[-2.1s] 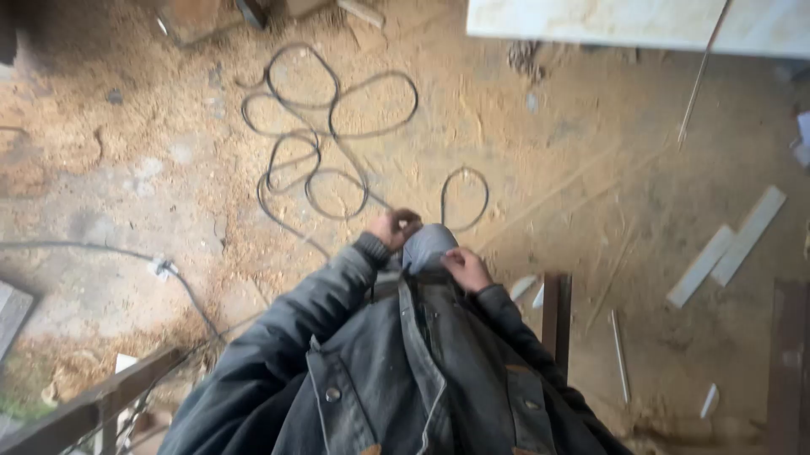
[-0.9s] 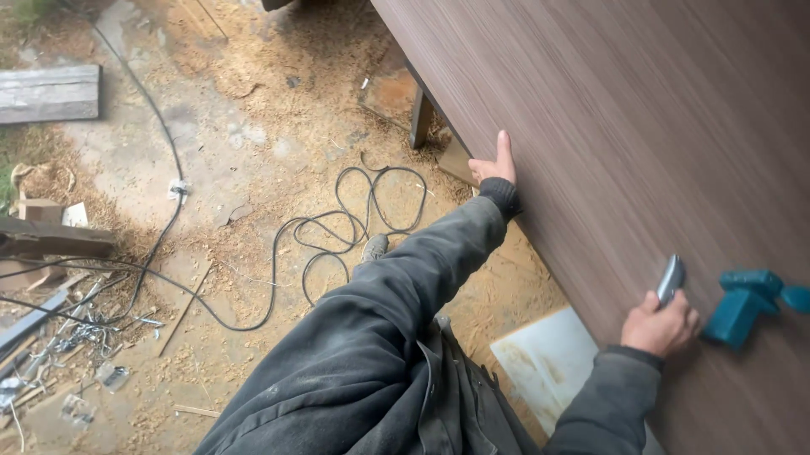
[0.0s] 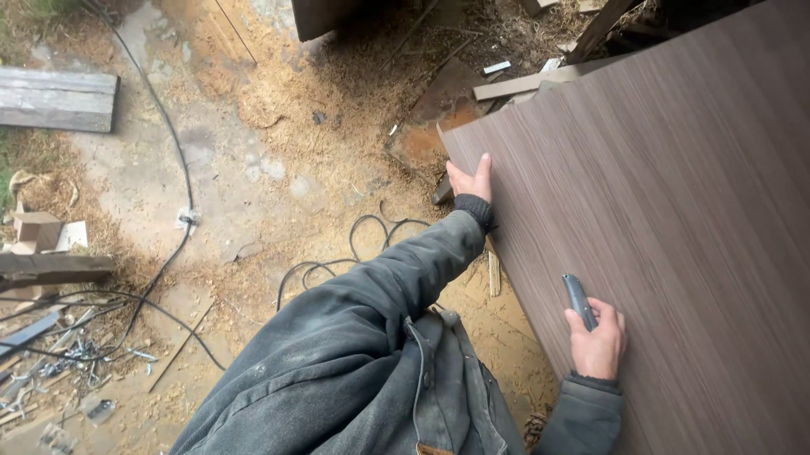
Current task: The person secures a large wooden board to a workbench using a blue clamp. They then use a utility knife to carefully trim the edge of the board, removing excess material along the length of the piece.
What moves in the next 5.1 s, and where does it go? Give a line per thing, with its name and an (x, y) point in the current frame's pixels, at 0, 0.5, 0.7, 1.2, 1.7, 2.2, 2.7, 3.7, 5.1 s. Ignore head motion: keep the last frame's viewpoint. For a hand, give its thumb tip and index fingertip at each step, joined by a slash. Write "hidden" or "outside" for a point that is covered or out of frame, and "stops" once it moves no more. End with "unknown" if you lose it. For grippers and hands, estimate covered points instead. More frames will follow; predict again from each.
grey utility knife: (580, 303) (612, 330) (619, 342) (637, 366) (663, 452) stops
teal clamp-like edge trimmer: (734, 332) (734, 332) (734, 332) (734, 332) (734, 332) outside (642, 409) (479, 288) (497, 271)
left hand: (488, 157)/(444, 161) (485, 152)/(442, 156) (481, 152)/(439, 159) (425, 167)/(451, 165) (439, 192)/(460, 188) (473, 236)/(488, 240) (476, 236)/(480, 233) (471, 293)/(477, 288) (494, 275)/(496, 270)
right hand: (569, 314)/(591, 300) (597, 326)/(612, 317) (604, 338)/(622, 326) (613, 361)/(626, 362) outside outside (626, 391)/(664, 395) (483, 318)/(490, 291) (503, 325)/(501, 312)

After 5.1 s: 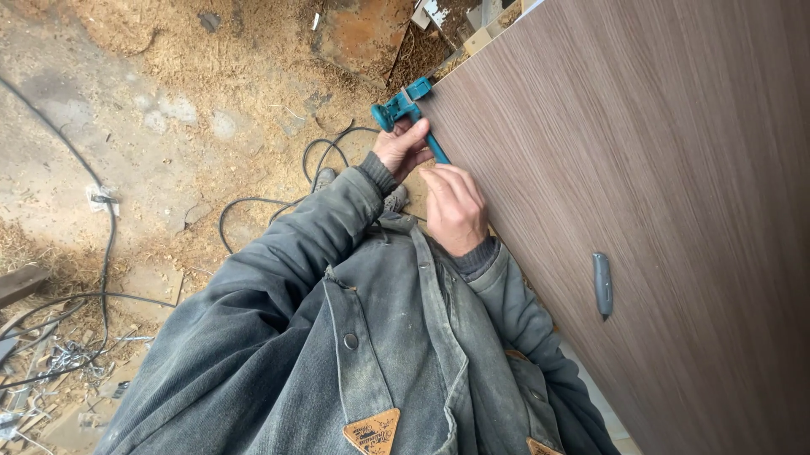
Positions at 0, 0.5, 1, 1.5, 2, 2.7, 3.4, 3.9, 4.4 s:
teal clamp-like edge trimmer: (410, 116) (404, 102) (396, 96) (379, 117) (405, 123) (567, 370) outside outside outside
left hand: (423, 123)/(427, 117) (385, 126)/(437, 83) (371, 106)/(435, 61) (401, 118)/(402, 119) (420, 160)/(399, 127) (502, 330)/(538, 321) (563, 446)/(568, 447) (592, 433)/(592, 430) outside
right hand: (431, 184)/(425, 169) (384, 139)/(434, 77) (379, 114)/(430, 42) (420, 175)/(507, 109) (445, 215)/(513, 184) (528, 343)/(559, 339) (512, 453)/(507, 438) outside/(549, 440) outside

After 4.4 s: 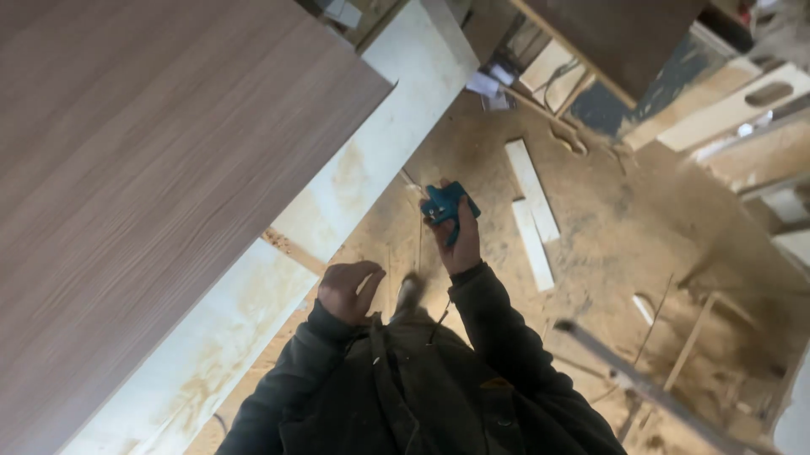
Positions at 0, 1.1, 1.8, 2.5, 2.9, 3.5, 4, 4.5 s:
teal clamp-like edge trimmer: (448, 207) (406, 84) (413, 96) (452, 65) (473, 42) (301, 101) (294, 112) (294, 112)
left hand: (381, 276)/(378, 271) (410, 161)/(399, 153) (400, 132)/(380, 100) (420, 142)/(367, 108) (385, 125)/(402, 116) (395, 195)/(387, 168) (360, 295)/(350, 290) (351, 407)/(342, 407)
right hand: (467, 201)/(445, 185) (418, 70)/(413, 41) (410, 111)/(406, 72) (459, 63)/(447, 40) (500, 40)/(470, 58) (306, 82)/(292, 35) (267, 190)/(251, 148) (243, 411)/(224, 402)

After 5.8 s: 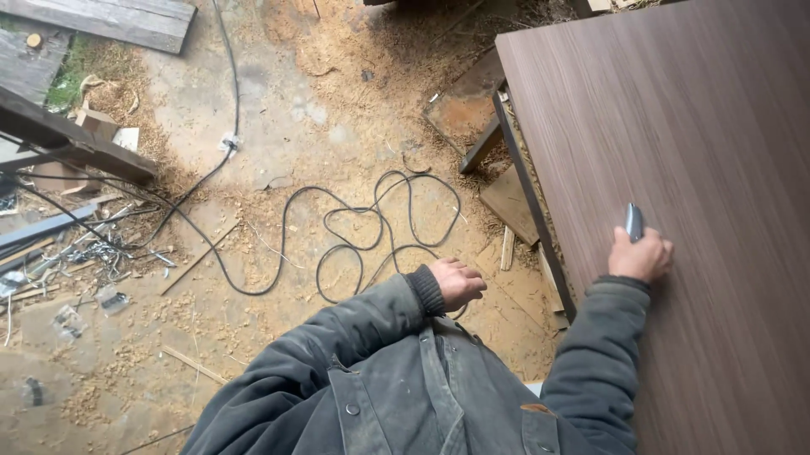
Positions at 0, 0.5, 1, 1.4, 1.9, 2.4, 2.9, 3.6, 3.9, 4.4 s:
grey utility knife: (634, 225) (670, 303) outside outside outside outside outside outside outside outside
left hand: (476, 299)/(479, 290) (520, 355)/(526, 345) (573, 421)/(588, 424) outside outside outside outside outside outside outside
right hand: (618, 232)/(641, 230) (650, 299)/(677, 304) outside outside outside outside outside outside outside outside

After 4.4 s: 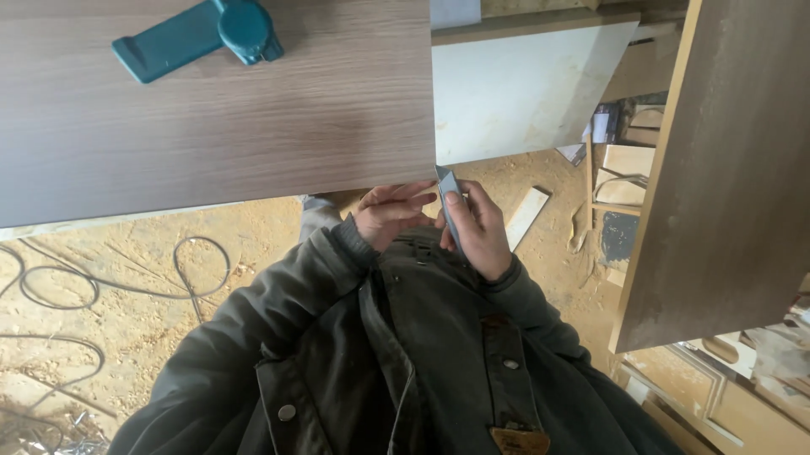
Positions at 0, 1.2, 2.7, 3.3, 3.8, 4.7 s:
grey utility knife: (452, 212) (443, 219) (446, 211) (438, 210) (435, 210) (425, 208)
left hand: (412, 207)/(418, 174) (418, 214)/(421, 208) outside/(469, 447) outside outside (396, 224)/(399, 226)
right hand: (453, 195)/(443, 189) (443, 196)/(435, 204) (445, 192)/(435, 194) (439, 187)/(429, 192) (437, 188)/(430, 190) (426, 189)/(419, 194)

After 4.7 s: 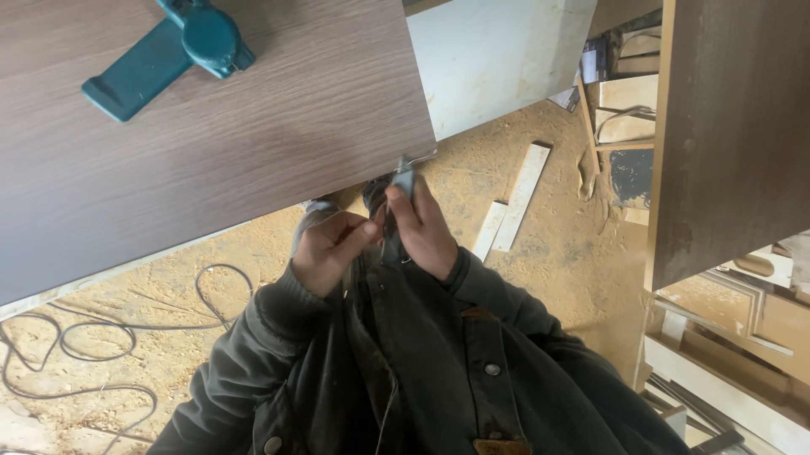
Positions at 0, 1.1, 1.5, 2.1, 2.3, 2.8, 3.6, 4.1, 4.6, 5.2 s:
grey utility knife: (397, 209) (438, 186) (434, 187) (415, 191) (428, 194) (412, 196) (407, 195) (405, 196) (402, 196) (399, 198)
left hand: (371, 229)/(376, 230) (410, 214)/(396, 184) (413, 214)/(398, 182) (416, 216)/(400, 179) (415, 217)/(397, 181) (415, 219)/(397, 177) (415, 219)/(400, 173) (410, 223)/(397, 175) (407, 221)/(390, 175) (404, 221)/(389, 177)
right hand: (394, 190)/(389, 195) (431, 177)/(428, 191) (428, 179)/(424, 191) (408, 189)/(404, 196) (421, 190)/(417, 199) (405, 192)/(399, 196) (399, 192)/(389, 194) (395, 195)/(387, 199) (391, 196)/(384, 197) (388, 199)/(380, 201)

